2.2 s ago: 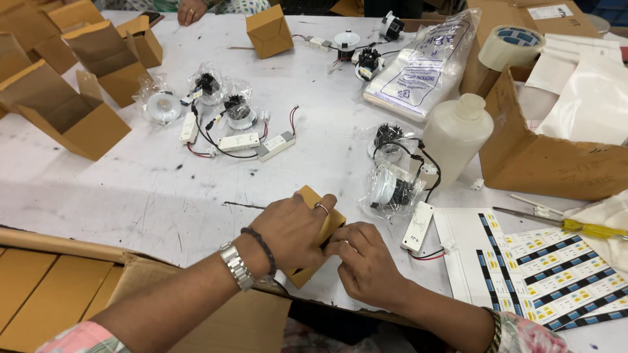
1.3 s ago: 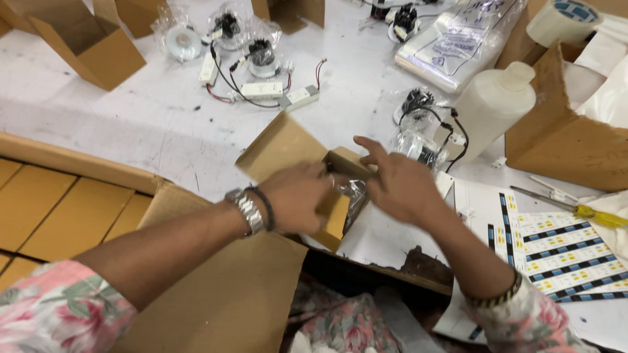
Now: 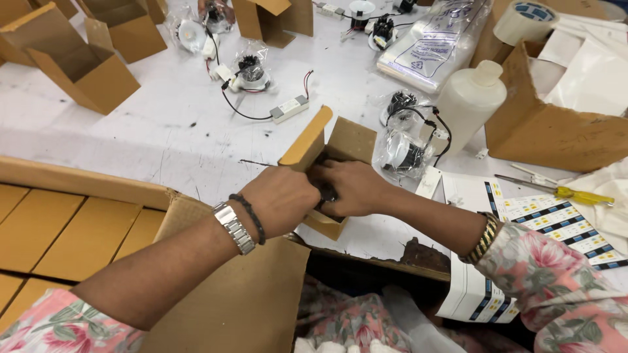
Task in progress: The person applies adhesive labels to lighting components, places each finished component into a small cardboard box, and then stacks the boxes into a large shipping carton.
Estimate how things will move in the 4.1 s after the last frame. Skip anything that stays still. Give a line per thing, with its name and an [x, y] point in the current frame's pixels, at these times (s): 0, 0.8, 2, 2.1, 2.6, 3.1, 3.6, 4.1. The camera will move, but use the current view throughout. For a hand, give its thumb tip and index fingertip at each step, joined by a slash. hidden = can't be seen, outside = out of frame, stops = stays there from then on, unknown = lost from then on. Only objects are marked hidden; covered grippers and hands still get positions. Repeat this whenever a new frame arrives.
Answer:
small brown cardboard box: [332, 176] [169, 90] [166, 56] stops
plastic-wrapped downlight with driver: [329, 194] [400, 190] [382, 180] [382, 180] [382, 180] [382, 180] [382, 180] [396, 160]
left hand: [296, 202]/[292, 207] [149, 70]/[148, 74] outside outside [25, 119]/outside [51, 138]/outside [25, 168]/outside [120, 162]/[39, 74]
right hand: [325, 211]/[312, 176] [427, 179]/[403, 164] [379, 192]/[378, 158] [387, 192]/[385, 154] [394, 196]/[394, 158] [398, 195]/[398, 155] [400, 200]/[395, 163] [382, 193]/[379, 173]

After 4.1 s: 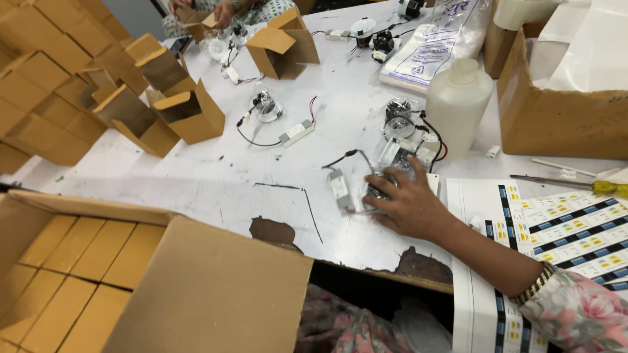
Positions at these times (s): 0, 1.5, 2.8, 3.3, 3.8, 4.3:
small brown cardboard box: hidden [309, 232] [294, 219] [298, 225] [297, 220] [293, 215]
plastic-wrapped downlight with driver: [383, 186] [417, 205] stops
plastic-wrapped downlight with driver: hidden hidden [325, 232] [327, 238] [326, 235] [367, 273]
left hand: [133, 230]/[86, 179] [345, 227]/[334, 180] [293, 262]/[309, 243] [299, 255]/[302, 250] [304, 253]/[304, 241] [280, 242]/[280, 240]
right hand: [373, 220]/[367, 201] [364, 243]/[347, 228] [337, 231]/[322, 203] [339, 252]/[322, 227] [338, 253]/[318, 219] [372, 270]/[374, 269]

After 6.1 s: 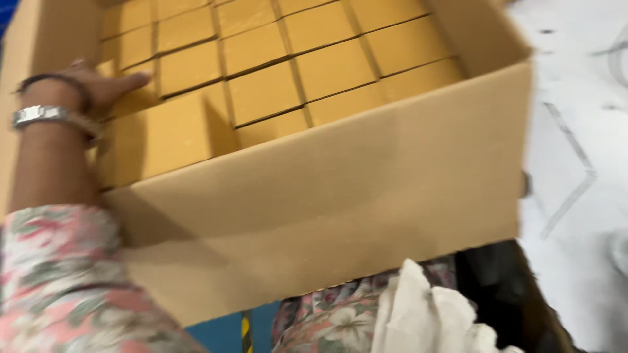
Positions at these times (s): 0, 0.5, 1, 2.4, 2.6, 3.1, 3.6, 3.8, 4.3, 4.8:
small brown cardboard box: [128, 90] [262, 101] [572, 126] outside [624, 211] [599, 204] [612, 220] [605, 230] [601, 235] [594, 213]

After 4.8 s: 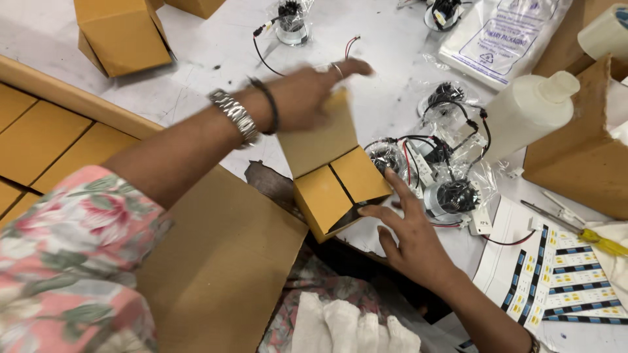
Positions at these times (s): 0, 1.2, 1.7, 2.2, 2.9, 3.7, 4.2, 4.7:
small brown cardboard box: [336, 181] [329, 178] [337, 190] [347, 188] [298, 131] [298, 109] [193, 17] hidden
plastic-wrapped downlight with driver: hidden [321, 206] [338, 207] [439, 141] [486, 116] [553, 119] [487, 138] [493, 149]
left hand: [333, 110]/[358, 81] [288, 191]/[299, 192] [298, 192]/[303, 192] [302, 181]/[305, 185] [265, 123]/[266, 128] [270, 146]/[266, 130] [198, 38]/[188, 35] unknown
right hand: [382, 227]/[363, 209] [341, 219]/[341, 199] [353, 223]/[357, 202] [517, 77]/[507, 89] [556, 113]/[542, 108] [622, 127]/outside [536, 137]/[551, 133] [538, 150]/[548, 146]

